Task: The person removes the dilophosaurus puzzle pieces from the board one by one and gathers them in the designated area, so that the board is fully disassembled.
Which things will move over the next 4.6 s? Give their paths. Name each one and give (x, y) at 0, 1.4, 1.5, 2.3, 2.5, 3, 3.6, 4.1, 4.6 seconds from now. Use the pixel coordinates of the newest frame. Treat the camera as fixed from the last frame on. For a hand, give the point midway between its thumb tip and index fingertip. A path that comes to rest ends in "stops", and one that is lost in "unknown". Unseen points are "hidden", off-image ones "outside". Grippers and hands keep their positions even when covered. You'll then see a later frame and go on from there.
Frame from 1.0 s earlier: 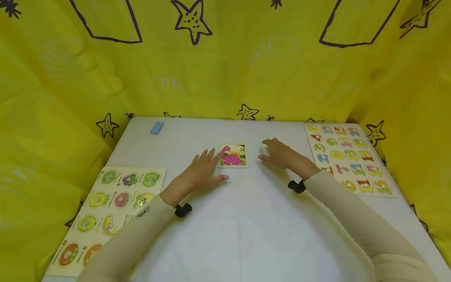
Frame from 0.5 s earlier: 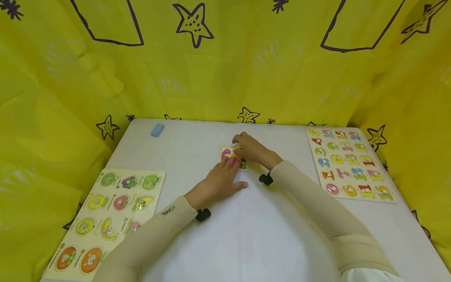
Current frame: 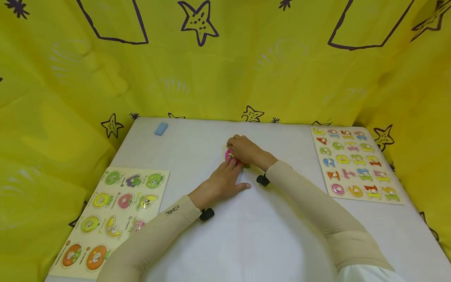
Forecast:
left hand: (251, 172) (240, 173) stops

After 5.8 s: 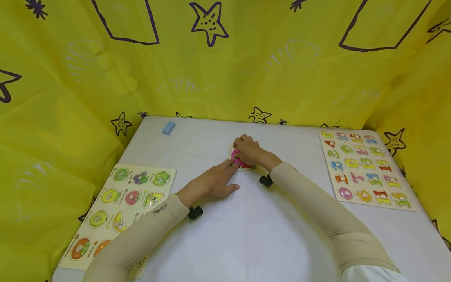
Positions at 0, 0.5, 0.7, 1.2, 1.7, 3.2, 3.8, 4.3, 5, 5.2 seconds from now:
pink dinosaur head puzzle piece: (236, 152) (236, 152) (236, 152) (235, 150) (235, 148) (278, 149) stops
right hand: (237, 151) (238, 152) (238, 151) (238, 151) (238, 148) (284, 145) (284, 149) (277, 149) (248, 151) (246, 152)

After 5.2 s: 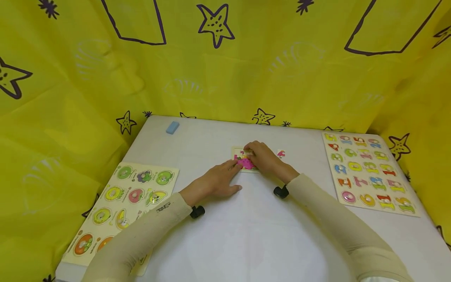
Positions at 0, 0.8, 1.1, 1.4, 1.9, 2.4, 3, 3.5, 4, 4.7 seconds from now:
pale puzzle piece with pink tip: (244, 152) (244, 152) (244, 152) (244, 152) (244, 152) (245, 152) (246, 152) (245, 150) (266, 143) (297, 153)
right hand: (249, 153) (249, 152) (248, 152) (248, 152) (248, 153) (249, 152) (249, 153) (252, 149) (273, 142) (304, 150)

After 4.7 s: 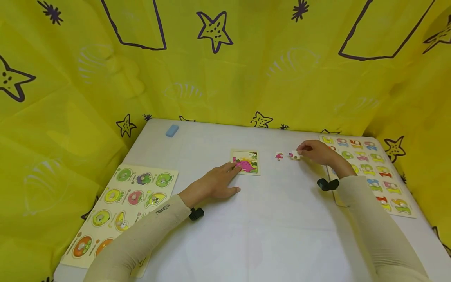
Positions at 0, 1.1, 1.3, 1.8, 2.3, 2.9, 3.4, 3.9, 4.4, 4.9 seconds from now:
green and white corner puzzle piece: (253, 154) (253, 154) (253, 154) (253, 154) (253, 154) (253, 154) (253, 154) (253, 152) (256, 148) (277, 145)
right hand: (302, 152) (302, 155) (298, 153) (268, 156) (255, 155) (255, 155) (255, 154) (254, 155) (258, 150) (280, 146)

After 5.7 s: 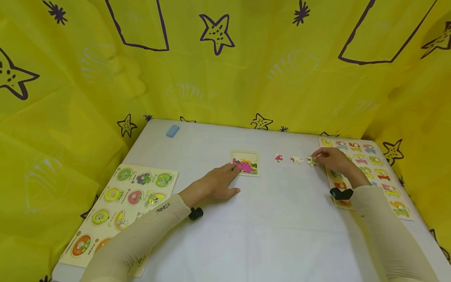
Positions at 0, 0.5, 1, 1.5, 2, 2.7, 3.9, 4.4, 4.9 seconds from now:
right hand: (318, 158) (317, 159) (312, 154) (279, 153) (249, 158) (244, 162) (243, 160) (244, 160) (245, 157)

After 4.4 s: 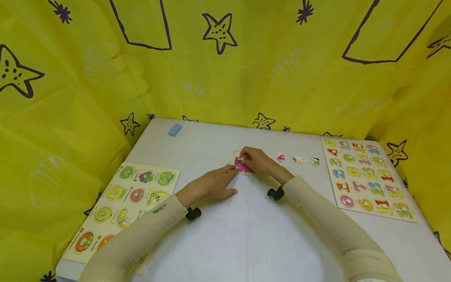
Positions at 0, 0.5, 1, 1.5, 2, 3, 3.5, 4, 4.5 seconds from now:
pink dinosaur neck puzzle piece: (239, 161) (240, 158) (271, 151) (282, 165) (281, 168) hidden hidden hidden hidden
right hand: (245, 160) (247, 157) (277, 151) (289, 166) (287, 167) (258, 160) (249, 160) stops

